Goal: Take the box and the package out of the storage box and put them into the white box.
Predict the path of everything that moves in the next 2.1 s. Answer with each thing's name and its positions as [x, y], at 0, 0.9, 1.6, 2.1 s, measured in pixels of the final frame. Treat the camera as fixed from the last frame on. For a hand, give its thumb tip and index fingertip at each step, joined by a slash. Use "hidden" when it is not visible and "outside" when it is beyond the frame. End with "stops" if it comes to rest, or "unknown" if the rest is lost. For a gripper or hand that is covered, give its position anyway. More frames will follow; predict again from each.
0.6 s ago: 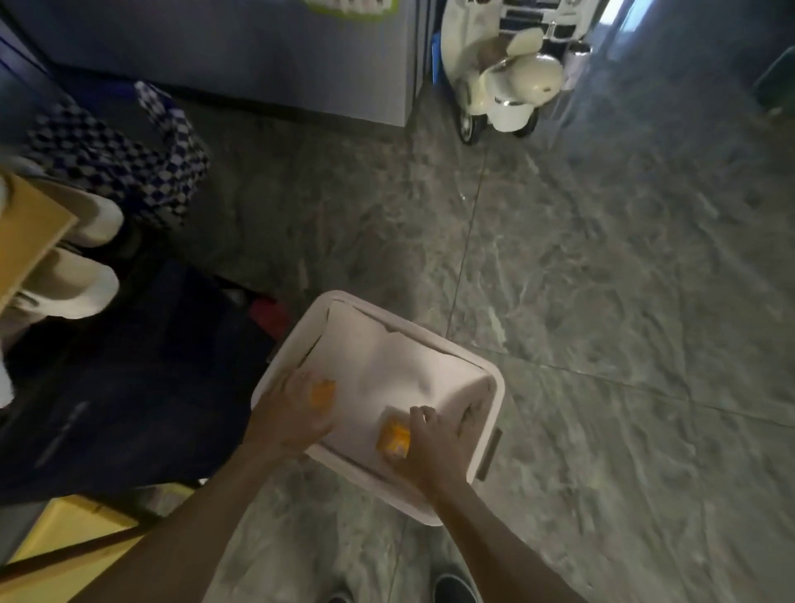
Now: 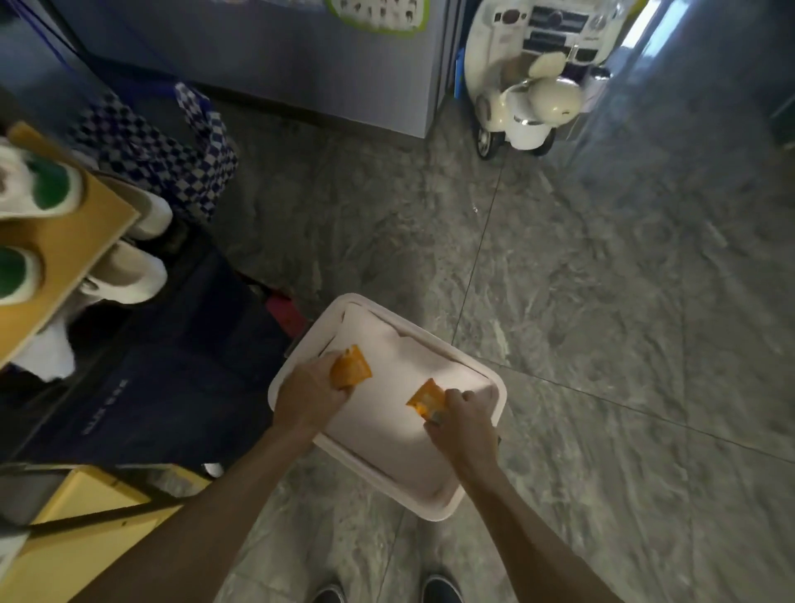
small orange snack packet: [350, 368] hidden hidden outside
small orange snack packet: [429, 400] outside outside outside
right hand: [431, 424]/[445, 408] outside outside outside

